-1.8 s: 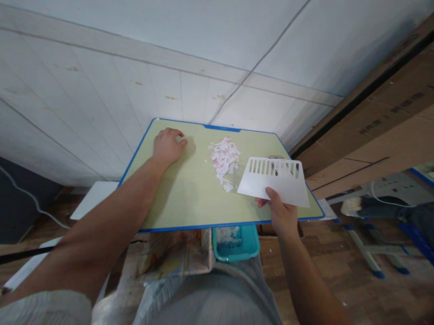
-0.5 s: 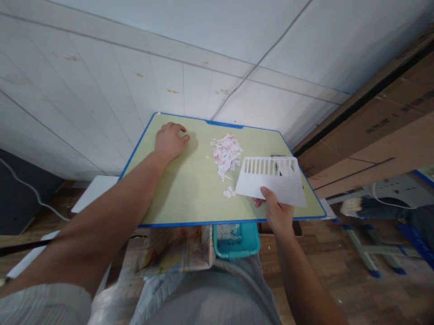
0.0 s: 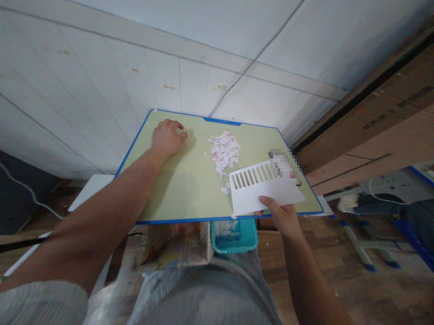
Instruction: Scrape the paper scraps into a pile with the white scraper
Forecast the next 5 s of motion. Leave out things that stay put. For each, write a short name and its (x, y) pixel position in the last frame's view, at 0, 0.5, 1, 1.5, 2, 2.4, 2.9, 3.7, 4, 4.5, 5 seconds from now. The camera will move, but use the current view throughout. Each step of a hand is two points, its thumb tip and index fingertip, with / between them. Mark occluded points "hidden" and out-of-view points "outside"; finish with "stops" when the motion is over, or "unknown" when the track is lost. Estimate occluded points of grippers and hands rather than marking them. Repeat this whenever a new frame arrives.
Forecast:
white slotted scraper: (264, 187) (270, 176) (265, 171) (272, 179) (269, 186) (267, 189) (267, 190) (264, 178) (264, 178) (265, 176) (262, 180)
small paper scrap: hidden (229, 185) (229, 185) (235, 192) (237, 214) (236, 219) hidden hidden hidden hidden hidden
small paper scrap: (224, 190) (224, 190) (224, 190) (224, 190) (224, 190) (224, 190) (224, 190) (224, 190) (225, 193) (227, 190) (226, 201)
right hand: (257, 195)/(261, 205) (261, 184)/(262, 195) (254, 178)/(256, 184) (262, 185)/(263, 197) (261, 193)/(266, 202) (260, 195)/(263, 200) (260, 196)/(263, 205) (254, 184)/(254, 200) (254, 185)/(254, 200) (254, 184)/(253, 198) (252, 187)/(254, 204)

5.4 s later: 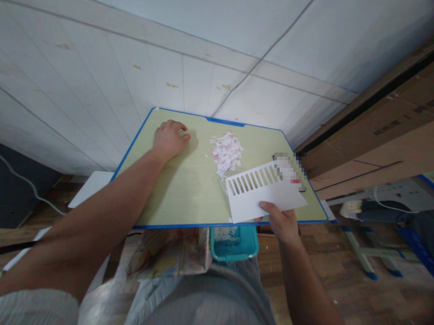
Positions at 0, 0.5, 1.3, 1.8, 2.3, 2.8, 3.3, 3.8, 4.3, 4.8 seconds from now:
white slotted scraper: (263, 190) (262, 189) (275, 182) (274, 188) (269, 190) (265, 191) (281, 181) (265, 175) (241, 181) (240, 189)
small paper scrap: hidden hidden (234, 190) (236, 210) (236, 222) hidden hidden hidden hidden hidden
left hand: (186, 135)/(186, 131) (187, 135)/(186, 131) (186, 134)/(186, 130) (186, 135)/(186, 131) (186, 135)/(186, 131) (187, 137)/(187, 133) (190, 152)/(189, 140) (181, 165)/(180, 157) (176, 162)/(178, 156) (177, 163)/(178, 156)
right hand: (256, 200)/(260, 206) (255, 200)/(258, 208) (263, 186)/(262, 200) (266, 197)/(270, 200) (261, 198)/(267, 206) (260, 199)/(266, 199) (270, 184)/(270, 191) (255, 181)/(254, 189) (231, 191)/(232, 210) (228, 200)/(230, 217)

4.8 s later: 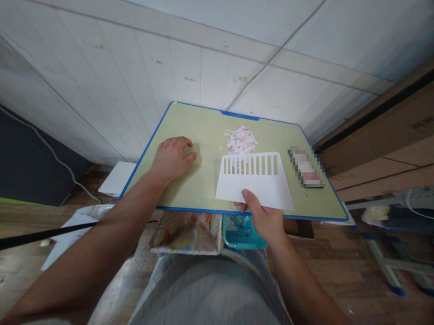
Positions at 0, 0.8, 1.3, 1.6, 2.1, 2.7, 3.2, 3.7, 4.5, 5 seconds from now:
white slotted scraper: (253, 179) (294, 176) (288, 179) (288, 178) (291, 180) (284, 181) (281, 183) (296, 175) (282, 169) (282, 169)
small paper scrap: (241, 184) (241, 184) (241, 184) (244, 186) (245, 191) (242, 198) (243, 211) hidden hidden hidden
right hand: (240, 188)/(242, 206) (280, 180)/(279, 185) (273, 183)/(271, 196) (273, 182)/(271, 196) (279, 184)/(276, 198) (270, 186)/(270, 202) (271, 190)/(276, 198) (285, 180)/(284, 185) (270, 176)/(271, 181) (271, 175)/(270, 184)

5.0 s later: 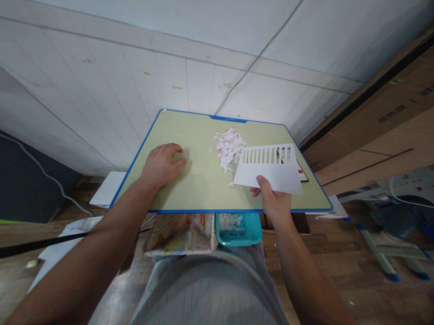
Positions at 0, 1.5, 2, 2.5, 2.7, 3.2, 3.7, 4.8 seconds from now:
white slotted scraper: (268, 167) (272, 168) (266, 164) (258, 165) (251, 169) (264, 179) (265, 180) (274, 174)
small paper scrap: (231, 184) (236, 178) (226, 177) (221, 185) (217, 188) (231, 207) (235, 210) hidden
right hand: (258, 173)/(259, 182) (260, 173)/(262, 178) (254, 172)/(255, 178) (246, 174)/(246, 187) (240, 178)/(241, 190) (253, 189)/(260, 200) (255, 189)/(261, 201) (262, 181)/(265, 191)

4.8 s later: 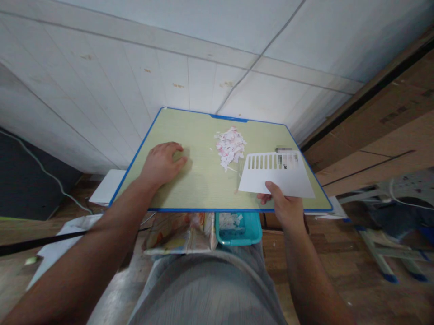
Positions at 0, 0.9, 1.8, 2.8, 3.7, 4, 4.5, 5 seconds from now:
white slotted scraper: (275, 173) (237, 180) (245, 175) (254, 130) (248, 141) (248, 140) (249, 140) (255, 140)
left hand: (183, 158)/(184, 152) (183, 157)/(183, 151) (182, 154)/(183, 151) (191, 134)/(191, 131) (196, 130)/(198, 127) stops
right hand: (263, 181)/(265, 191) (226, 189)/(231, 204) (237, 181)/(238, 192) (242, 138)/(246, 145) (236, 155)/(245, 168) (234, 154)/(243, 167) (237, 153)/(247, 168) (244, 156)/(253, 167)

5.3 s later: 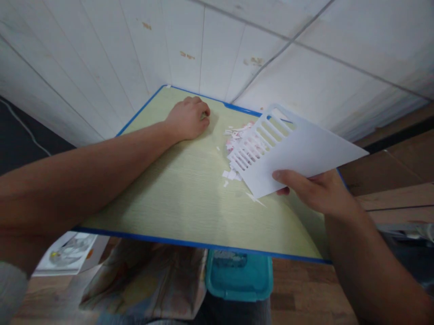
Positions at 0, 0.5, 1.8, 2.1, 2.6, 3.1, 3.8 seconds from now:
white slotted scraper: (285, 151) (260, 180) (279, 147) (281, 153) (267, 162) (217, 179) (217, 177)
right hand: (266, 173)/(279, 181) (252, 204)/(267, 210) (254, 168)/(266, 189) (258, 171)/(272, 186) (245, 186)/(265, 199) (198, 217)/(215, 231) (197, 215)/(214, 232)

